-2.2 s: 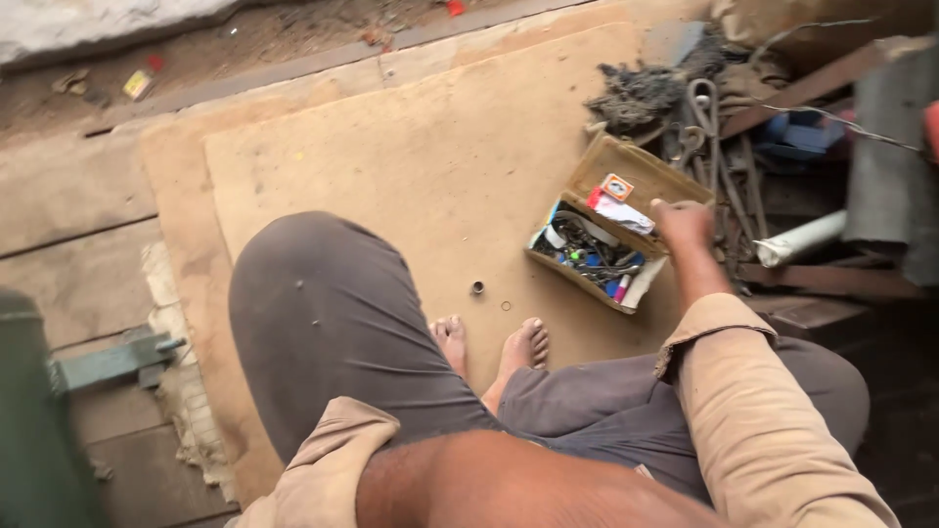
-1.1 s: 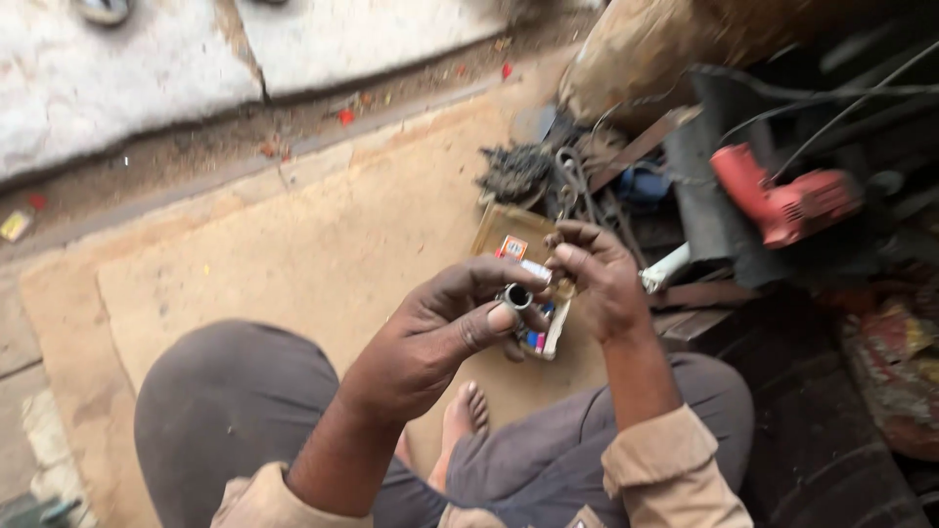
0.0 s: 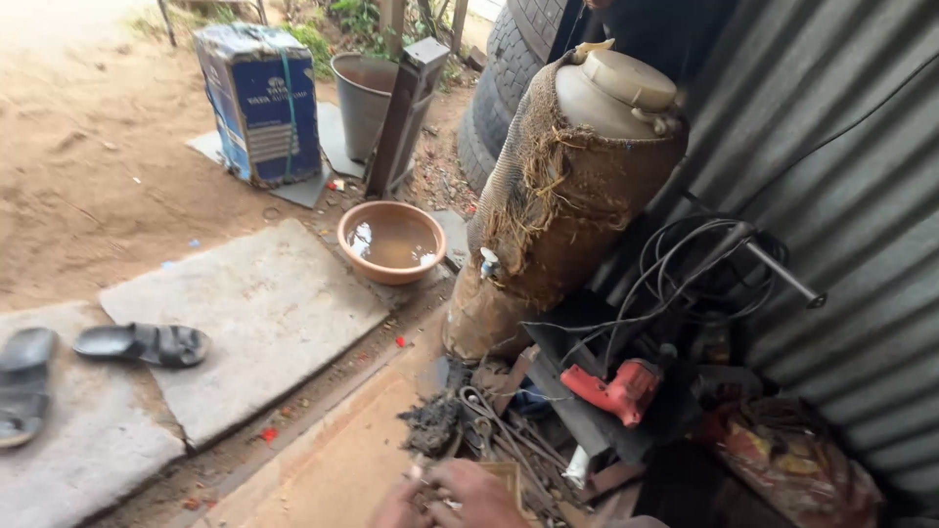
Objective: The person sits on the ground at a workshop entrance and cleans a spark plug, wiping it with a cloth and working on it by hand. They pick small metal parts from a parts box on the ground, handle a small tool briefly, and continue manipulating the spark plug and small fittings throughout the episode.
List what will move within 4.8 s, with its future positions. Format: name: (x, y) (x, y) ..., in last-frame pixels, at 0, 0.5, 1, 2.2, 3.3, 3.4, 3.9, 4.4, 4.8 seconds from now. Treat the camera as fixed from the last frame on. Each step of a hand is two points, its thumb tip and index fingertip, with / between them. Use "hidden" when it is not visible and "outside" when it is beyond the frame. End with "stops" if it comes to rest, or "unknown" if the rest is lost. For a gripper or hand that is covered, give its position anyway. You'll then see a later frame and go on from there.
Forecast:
metal coupler body (plug-like fitting): (418, 472) outside outside outside hidden hidden hidden hidden hidden
small coil spring: (445, 522) (500, 518) outside outside hidden hidden hidden hidden hidden
left hand: (416, 471)/(429, 459) outside outside outside outside outside outside outside outside
right hand: (437, 508)/(432, 481) (510, 526)/(506, 516) outside outside outside outside outside outside outside

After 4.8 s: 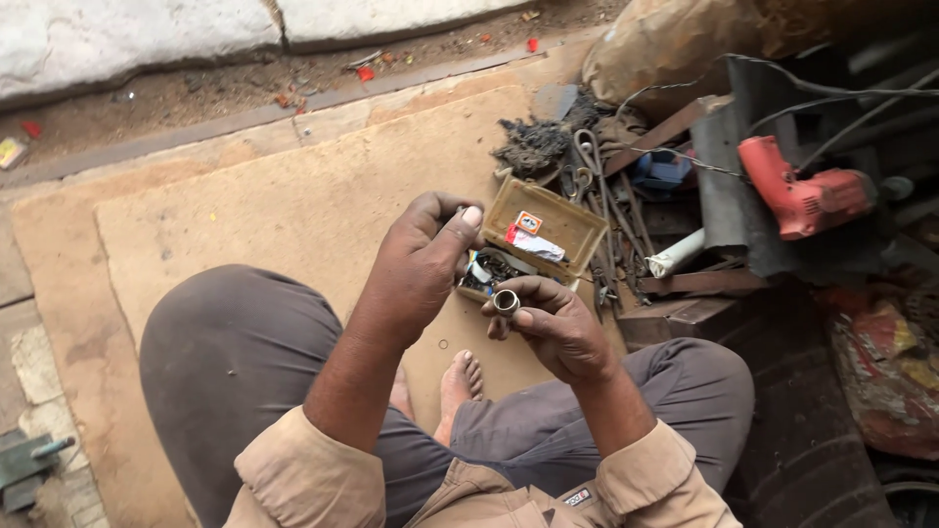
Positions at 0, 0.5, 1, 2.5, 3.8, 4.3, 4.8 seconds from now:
metal coupler body (plug-like fitting): hidden hidden (524, 286) (553, 287) (534, 284) (543, 278) (544, 287)
short metal sleeve: (505, 302) (548, 304) (568, 309) (586, 278) (555, 286) (565, 277) (563, 288)
left hand: (473, 214)/(480, 215) (499, 249)/(506, 244) (555, 298)/(549, 286) (549, 286)/(558, 257) (538, 299)/(544, 253) (545, 287)/(558, 266) (549, 294)/(553, 285)
right hand: (521, 316)/(502, 290) (565, 317)/(540, 285) (568, 328)/(582, 293) (585, 301)/(589, 261) (558, 308)/(559, 273) (572, 299)/(572, 263) (571, 306)/(565, 273)

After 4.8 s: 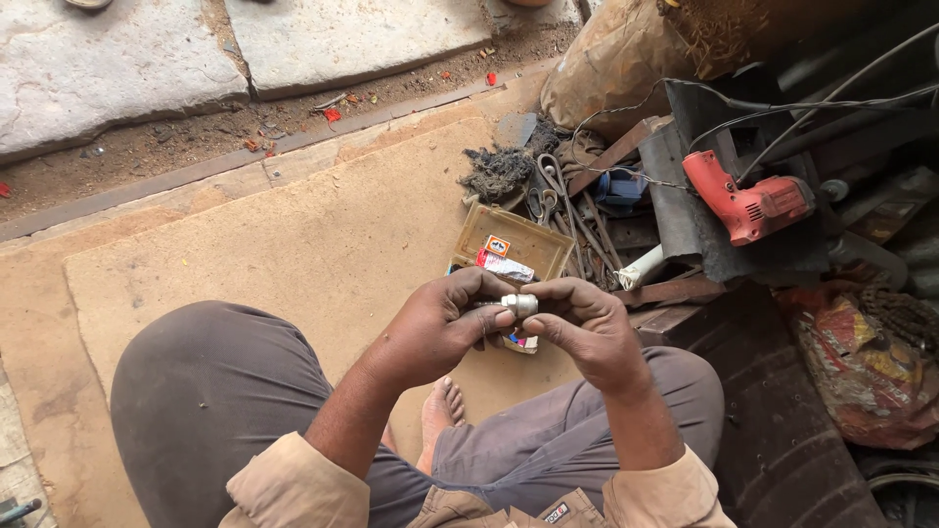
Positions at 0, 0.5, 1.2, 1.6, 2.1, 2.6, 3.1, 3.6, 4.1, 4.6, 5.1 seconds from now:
metal coupler body (plug-like fitting): (505, 305) (505, 302) (496, 287) (490, 279) (482, 311) (502, 357) (491, 339) (495, 331) (498, 323) (504, 341) (510, 349)
short metal sleeve: (524, 305) (521, 299) (503, 286) (493, 278) (482, 313) (504, 360) (492, 340) (496, 331) (499, 323) (509, 345) (517, 354)
left hand: (509, 311)/(514, 303) (509, 301)/(522, 300) (500, 279)/(513, 295) (472, 268)/(485, 283) (461, 296)/(489, 319) (491, 361)/(510, 365) (467, 332)/(503, 341) (473, 329)/(506, 330) (479, 319)/(513, 321) (496, 351)/(519, 343) (511, 362)/(530, 352)
right hand: (533, 321)/(526, 291) (532, 319)/(529, 284) (517, 299)/(509, 266) (495, 300)/(492, 253) (538, 311)/(522, 260) (504, 307)/(492, 291) (480, 320)/(470, 314) (466, 344)/(468, 332) (469, 343)/(469, 334) (468, 338)/(466, 334) (466, 342)/(460, 334)

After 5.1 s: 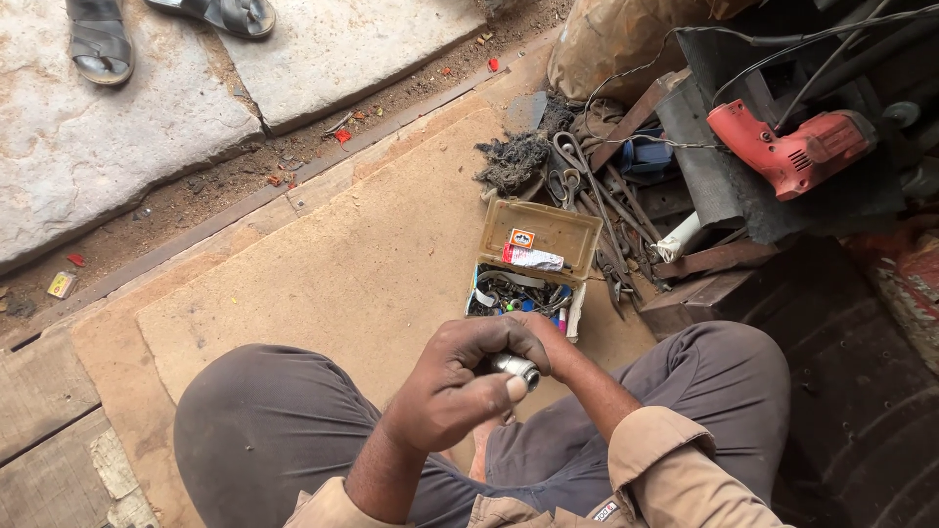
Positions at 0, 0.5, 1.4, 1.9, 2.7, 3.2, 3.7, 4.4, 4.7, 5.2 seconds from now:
metal coupler body (plug-like fitting): (514, 368) (460, 328) (449, 274) (453, 265) (495, 285) (506, 295) (503, 297) (498, 301) (497, 301) (485, 308)
short metal sleeve: (521, 373) (460, 328) (450, 273) (454, 263) (495, 285) (506, 295) (503, 297) (498, 301) (497, 301) (490, 307)
left hand: (513, 384)/(537, 367) (431, 316)/(475, 334) (425, 270)/(462, 271) (429, 263)/(459, 264) (473, 281)/(498, 288) (490, 291)/(506, 297) (501, 295)/(506, 302) (481, 297)/(495, 304) (484, 299)/(497, 300) (487, 315)/(500, 301)
right hand: (500, 344)/(494, 337) (501, 349)/(496, 347) (468, 376)/(474, 364) (478, 341)/(473, 336) (542, 286)/(534, 275) (522, 293)/(517, 282) (521, 292)/(515, 285) (521, 302)/(502, 289) (518, 309)/(507, 283) (514, 318)/(502, 284)

